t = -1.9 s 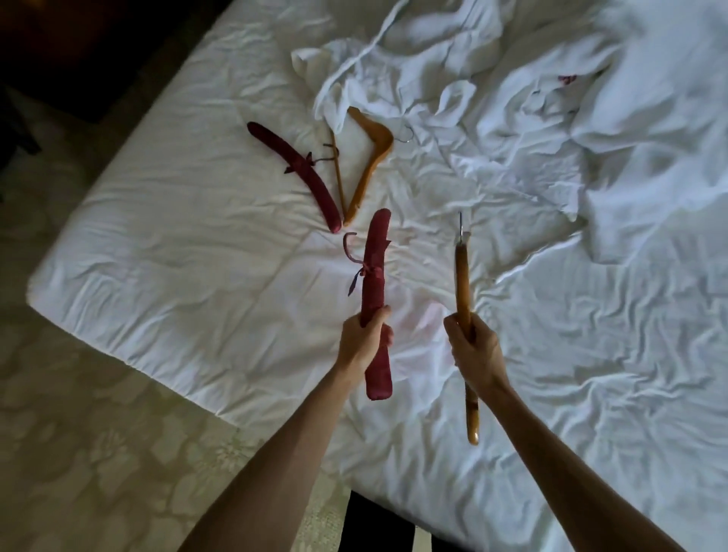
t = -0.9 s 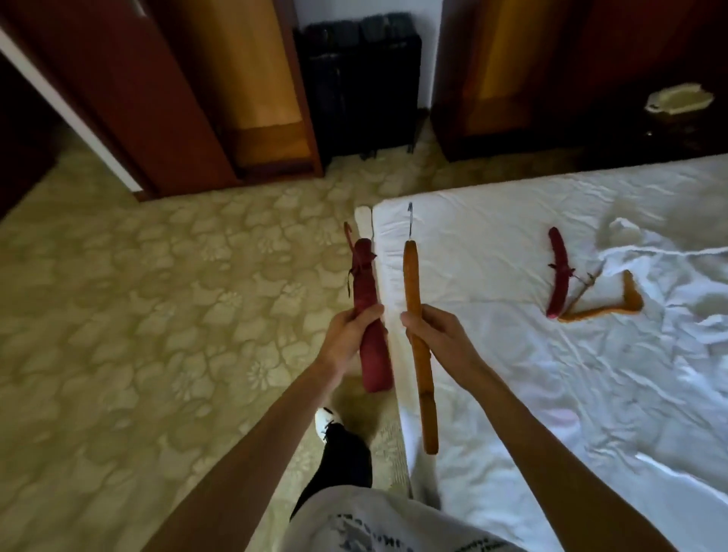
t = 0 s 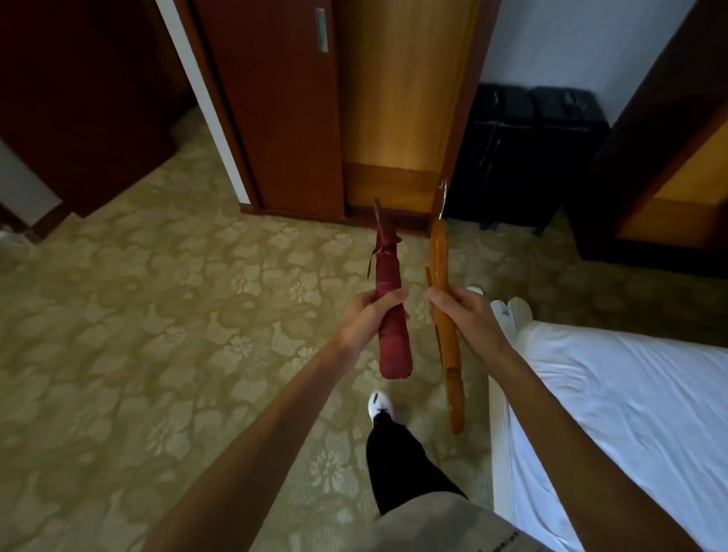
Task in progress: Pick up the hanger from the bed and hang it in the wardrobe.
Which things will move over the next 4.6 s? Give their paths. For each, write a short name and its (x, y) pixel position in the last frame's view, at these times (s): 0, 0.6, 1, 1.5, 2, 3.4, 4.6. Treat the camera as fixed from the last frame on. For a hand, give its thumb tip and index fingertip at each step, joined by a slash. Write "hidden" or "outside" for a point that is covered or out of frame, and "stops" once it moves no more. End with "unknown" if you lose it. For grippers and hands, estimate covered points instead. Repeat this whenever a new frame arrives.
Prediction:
red padded hanger: (390, 290) (357, 123) (339, 50) outside outside outside hidden
wooden hanger: (444, 307) (384, 116) (359, 44) outside outside outside hidden
left hand: (405, 293)/(406, 303) (367, 119)/(367, 134) (347, 43)/(348, 62) outside outside outside (396, 133)/(393, 132)
right hand: (429, 289)/(430, 313) (374, 106)/(372, 121) (352, 31)/(351, 50) outside outside outside (388, 147)/(384, 143)

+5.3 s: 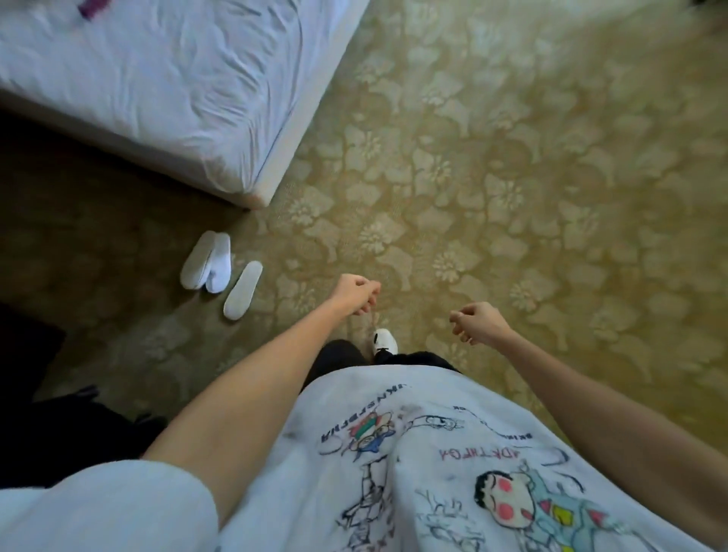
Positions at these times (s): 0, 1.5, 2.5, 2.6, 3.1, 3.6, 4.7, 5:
red padded hanger: (93, 7) (93, 7) (93, 7) (93, 7) (93, 7) (133, 15) outside outside
left hand: (376, 285)/(377, 295) outside outside outside outside outside outside outside
right hand: (454, 313)/(454, 326) outside outside outside outside outside outside outside

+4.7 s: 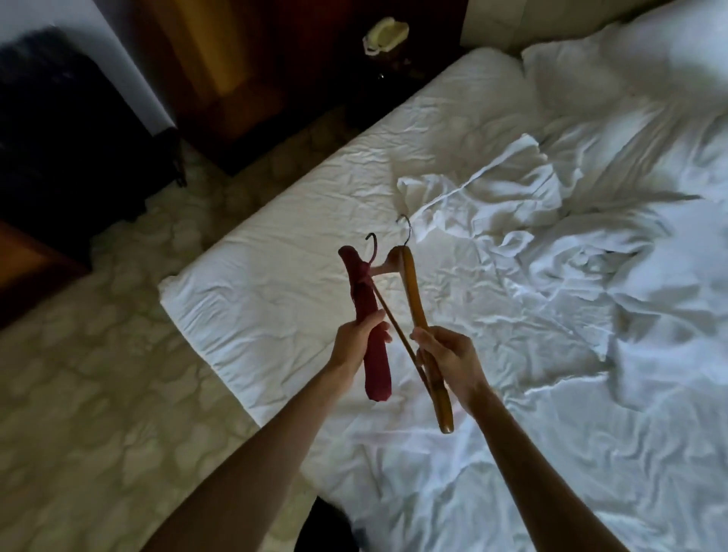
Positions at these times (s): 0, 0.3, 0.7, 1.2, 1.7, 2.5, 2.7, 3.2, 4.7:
red padded hanger: (367, 313) (261, 378) outside outside outside outside outside outside outside
wooden hanger: (414, 307) (312, 348) (6, 468) outside outside outside outside outside outside
left hand: (386, 316)/(389, 328) (275, 379)/(290, 398) outside outside outside outside outside outside outside
right hand: (415, 330)/(415, 349) (304, 394)/(318, 413) outside outside outside outside outside outside outside

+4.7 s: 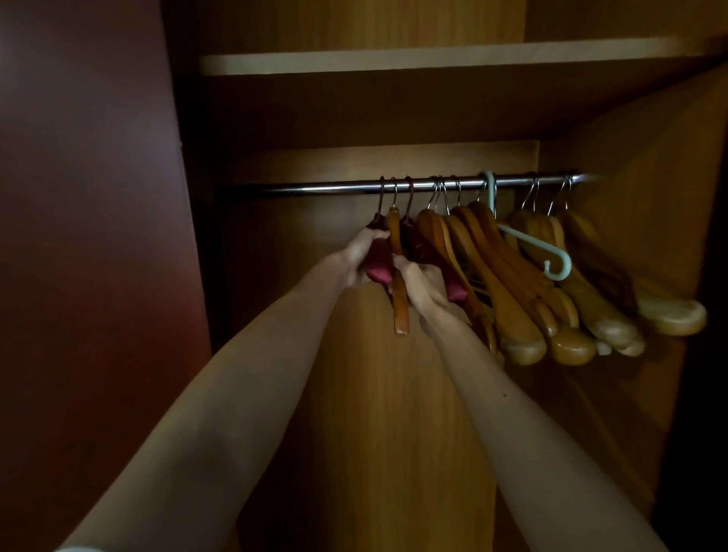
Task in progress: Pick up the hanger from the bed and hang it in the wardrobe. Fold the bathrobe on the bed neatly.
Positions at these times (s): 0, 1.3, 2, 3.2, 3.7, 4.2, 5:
left hand: (390, 236)/(396, 249) outside unknown
right hand: (394, 258)/(388, 275) outside unknown

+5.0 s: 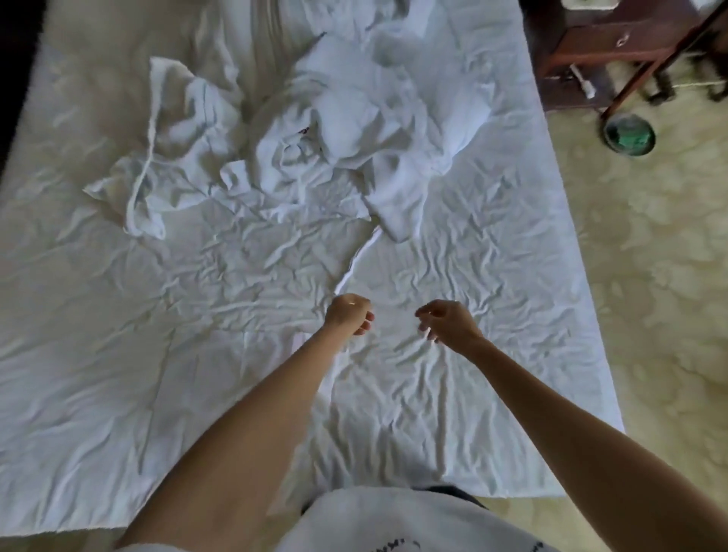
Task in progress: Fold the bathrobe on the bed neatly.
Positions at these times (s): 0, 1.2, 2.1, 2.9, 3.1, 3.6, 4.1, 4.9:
white bathrobe: (341, 131) (350, 127) (395, 295) (408, 302) (426, 310) (423, 318) (434, 303) (434, 303)
left hand: (366, 304)/(370, 308) (317, 125)/(315, 122) (414, 374)/(423, 377) (383, 269)/(385, 262) (460, 277)/(458, 270) (407, 304)/(382, 280) (385, 303)/(371, 312) (407, 346)/(396, 345)
right hand: (426, 319)/(418, 320) (390, 165)/(384, 162) (457, 371)/(458, 383) (477, 305)/(472, 300) (501, 324)/(494, 334) (441, 292)/(458, 270) (484, 218)/(489, 217) (424, 315)/(443, 310)

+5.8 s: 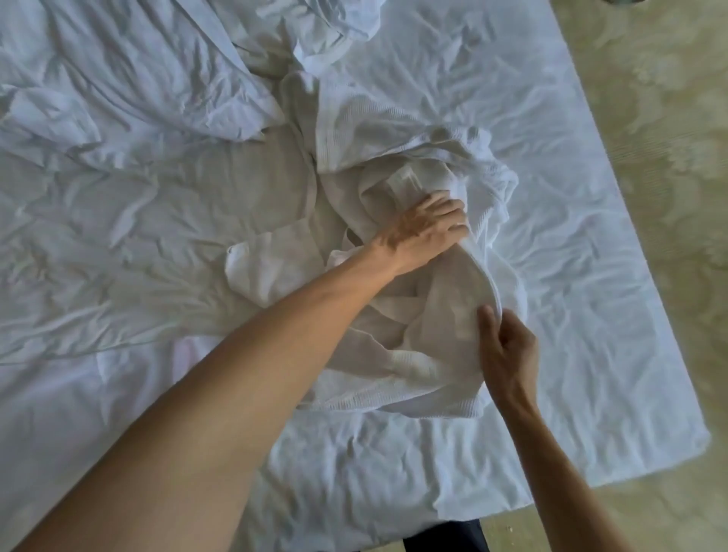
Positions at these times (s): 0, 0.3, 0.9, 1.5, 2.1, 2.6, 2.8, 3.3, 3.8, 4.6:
white bathrobe: (398, 273) (404, 279) (390, 222) (345, 236) (326, 253) (315, 264) (337, 267) (318, 265) (329, 264) (333, 260)
left hand: (430, 225)/(449, 234) (426, 200)/(443, 207) (233, 172)/(243, 148) (179, 240)/(198, 210) (138, 269)/(137, 243) (257, 326)/(241, 300) (330, 351)/(308, 327) (248, 326)/(220, 286) (261, 326)/(241, 294) (196, 277)/(190, 290)
right hand: (483, 308)/(494, 344) (433, 346)/(446, 346) (454, 93)/(442, 79) (410, 197)/(401, 186) (342, 181)/(330, 166) (321, 256)/(326, 242) (346, 282)/(348, 271) (406, 279)/(386, 262) (386, 276)/(370, 258) (356, 185)/(355, 180)

